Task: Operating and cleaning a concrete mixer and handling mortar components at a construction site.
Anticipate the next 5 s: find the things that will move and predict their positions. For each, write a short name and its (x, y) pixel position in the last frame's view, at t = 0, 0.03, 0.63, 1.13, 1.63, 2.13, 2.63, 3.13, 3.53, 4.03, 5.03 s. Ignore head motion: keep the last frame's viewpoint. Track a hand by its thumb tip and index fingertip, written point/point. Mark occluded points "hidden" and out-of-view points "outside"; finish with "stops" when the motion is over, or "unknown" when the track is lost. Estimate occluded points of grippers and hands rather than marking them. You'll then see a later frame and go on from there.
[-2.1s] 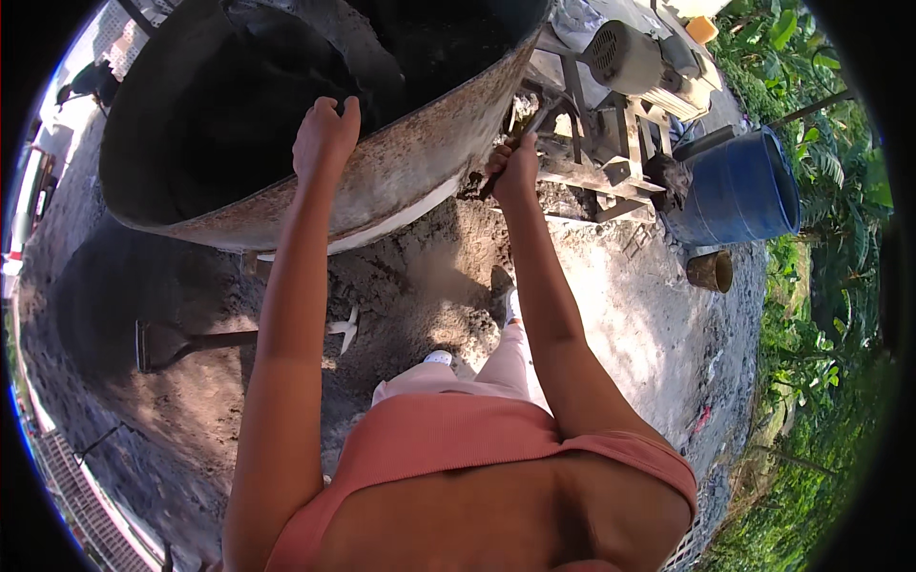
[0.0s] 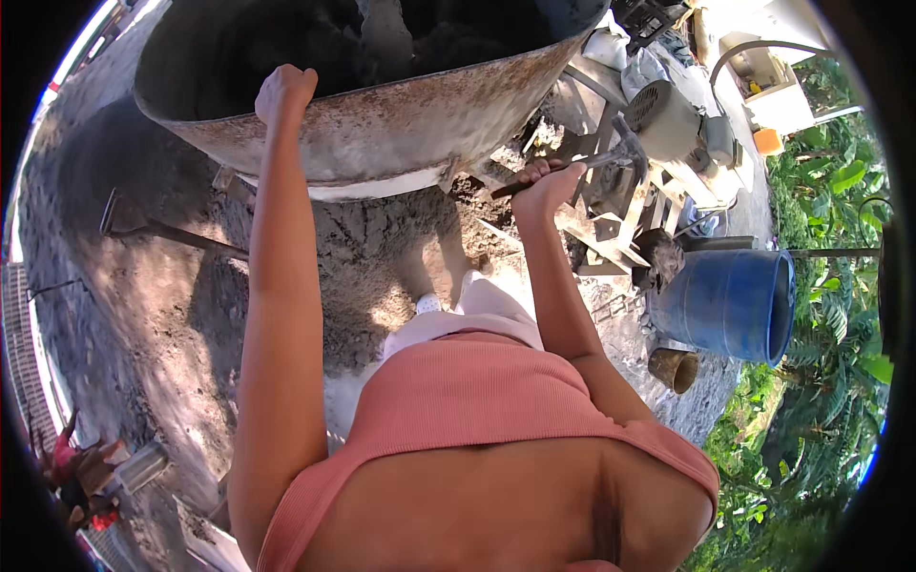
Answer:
claw hammer with dark handle: (580, 164) (579, 165) (590, 93) (623, 66) (629, 70) (619, 76) (607, 85) (603, 72) (621, 80) (612, 77) (602, 129)
left hand: (305, 76)/(301, 86) (307, 75)/(302, 85) (299, 79)/(290, 86) (285, 98)/(278, 102) (280, 100)/(275, 105) (277, 103)/(274, 107) (284, 87)/(284, 95) (292, 80)/(292, 81) (288, 87)/(287, 87) (290, 89)/(291, 89) (300, 75)/(304, 76)
right hand: (576, 162)/(549, 165) (581, 164)/(552, 162) (595, 94)/(575, 105) (630, 70)/(620, 81) (634, 71)/(622, 79) (625, 75)/(609, 80) (619, 83)/(595, 82) (608, 72)/(592, 86) (631, 76)/(611, 79) (634, 51)/(614, 59) (603, 106)/(599, 128)

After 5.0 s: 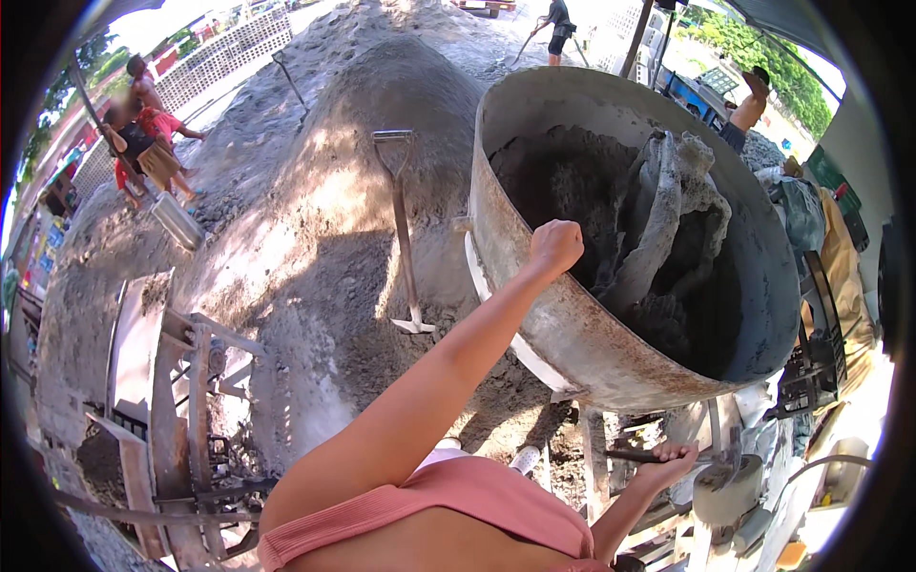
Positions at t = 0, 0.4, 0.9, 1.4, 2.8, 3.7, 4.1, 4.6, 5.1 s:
claw hammer with dark handle: (684, 458) (629, 436) (647, 427) (668, 427) (690, 477) (675, 459) (669, 452) (653, 456) (639, 440)
left hand: (574, 239)/(575, 242) (577, 242)/(576, 240) (572, 241)/(571, 241) (573, 238)/(572, 240) (155, 534)/(164, 562) (563, 237)/(557, 235) (570, 241)/(565, 243) stops
right hand: (701, 443)/(684, 456) (639, 415)/(626, 434) (656, 411)/(647, 432) (681, 412)/(671, 427) (702, 456)/(689, 473) unknown

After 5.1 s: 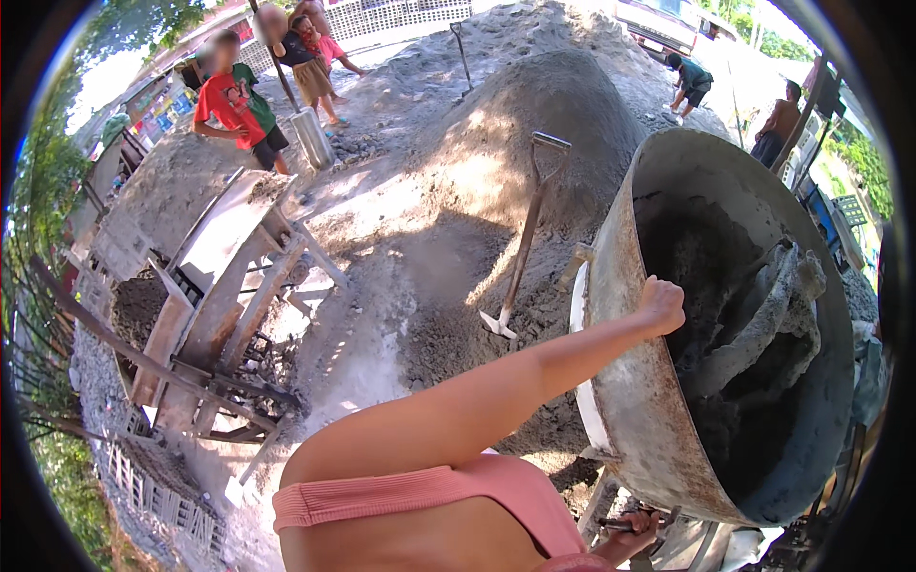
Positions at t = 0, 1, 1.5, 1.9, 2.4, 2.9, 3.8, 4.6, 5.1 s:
claw hammer with dark handle: (638, 526) (696, 523) outside outside outside outside outside outside hidden
left hand: (675, 307)/(670, 307) (673, 303)/(671, 303) (555, 214)/(549, 231) (538, 216)/(531, 237) (514, 202)/(508, 226) (533, 215)/(524, 239) (667, 334)/(696, 295) (664, 274)/(681, 246) (682, 285)/(675, 275)
right hand: (662, 515)/(648, 529) (677, 513)/(685, 512) outside outside outside outside unknown

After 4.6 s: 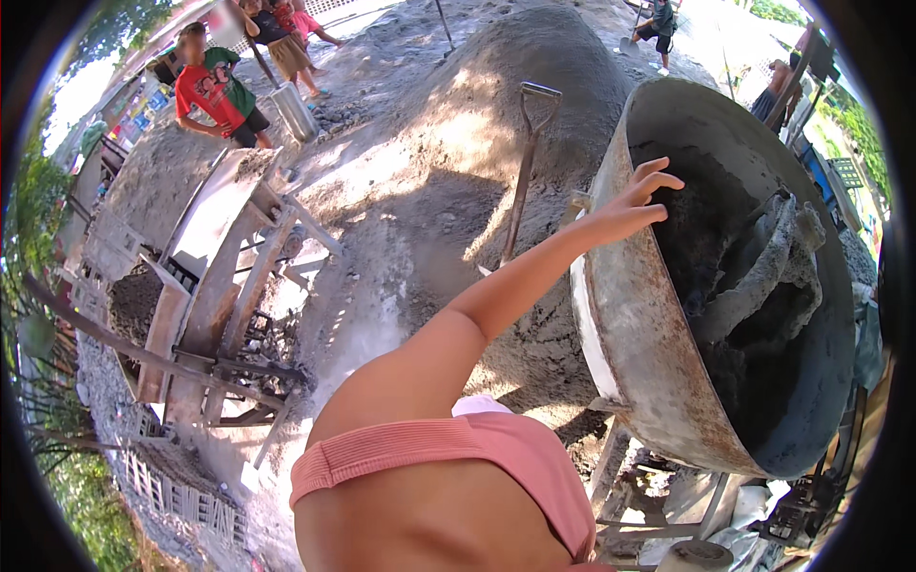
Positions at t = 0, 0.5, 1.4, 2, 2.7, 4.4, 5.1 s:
claw hammer with dark handle: (701, 568) outside (696, 531) (710, 566) (720, 528) (708, 506) (676, 492)
left hand: (667, 215)/(683, 188) (685, 231)/(677, 221) (681, 238)/(669, 229) (672, 238)/(662, 229) (663, 232)/(655, 223) (663, 235)/(661, 233) (664, 237)/(664, 235)

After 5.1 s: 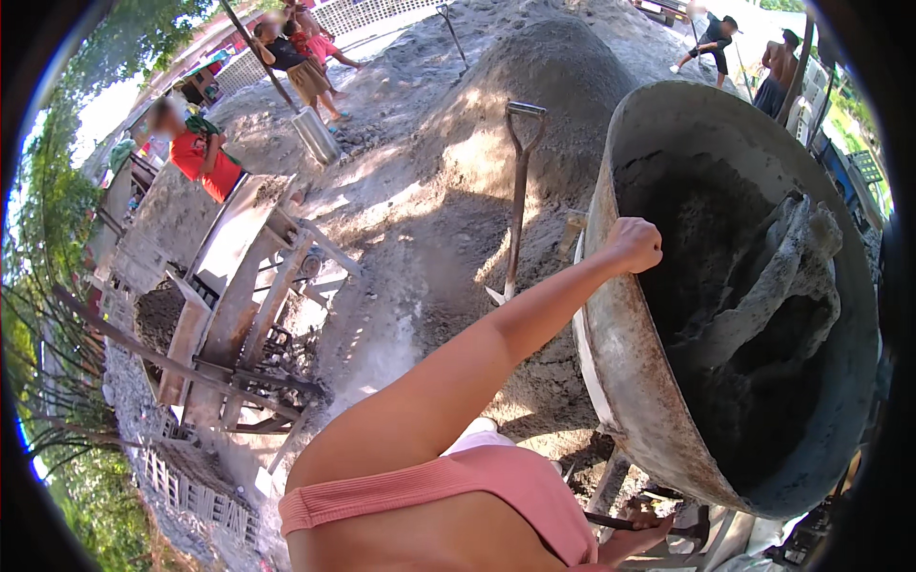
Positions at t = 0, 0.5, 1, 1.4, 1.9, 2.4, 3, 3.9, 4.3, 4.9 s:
claw hammer with dark handle: (658, 528) (674, 550) (662, 561) (690, 571) (692, 545) outside (684, 531) outside (702, 544) (723, 555)
left hand: (652, 254)/(653, 252) (653, 254)/(653, 251) (652, 254)/(652, 251) (652, 255)/(651, 253) (661, 248)/(661, 252) (653, 260)/(665, 271) (643, 256)/(657, 269) (643, 253)/(654, 263) (650, 258)/(659, 269) (641, 257)/(650, 265)
right hand: (677, 516)/(657, 526) (716, 571)/outside (703, 564)/(689, 570) (686, 548)/(673, 560) (674, 541)/(662, 548) outside (691, 554)/(684, 537) outside (715, 562)/(711, 550) (741, 556)/(734, 553)

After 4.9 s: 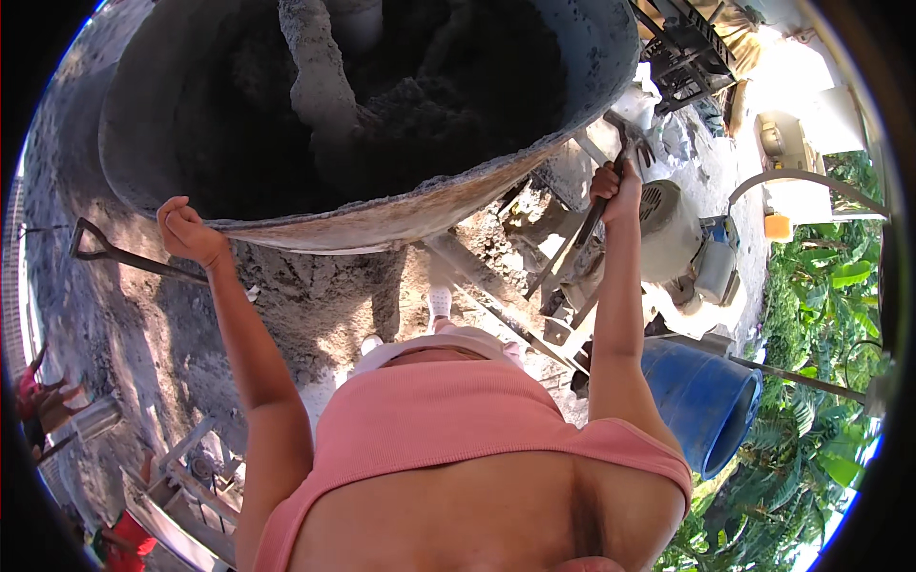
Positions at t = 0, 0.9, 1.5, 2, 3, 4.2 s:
claw hammer with dark handle: (611, 179) (610, 152) (660, 160) (667, 99) (657, 91) (660, 121)
left hand: (170, 210)/(184, 197) (165, 213)/(178, 199) (165, 213)/(178, 198) (165, 222)/(178, 206) (161, 222)/(175, 209) (159, 228)/(173, 212)
right hand: (628, 159)/(617, 167) (629, 141)/(616, 150) (681, 153)/(666, 151) (677, 89)/(672, 95) (660, 71)/(654, 81) (649, 100)/(647, 97)

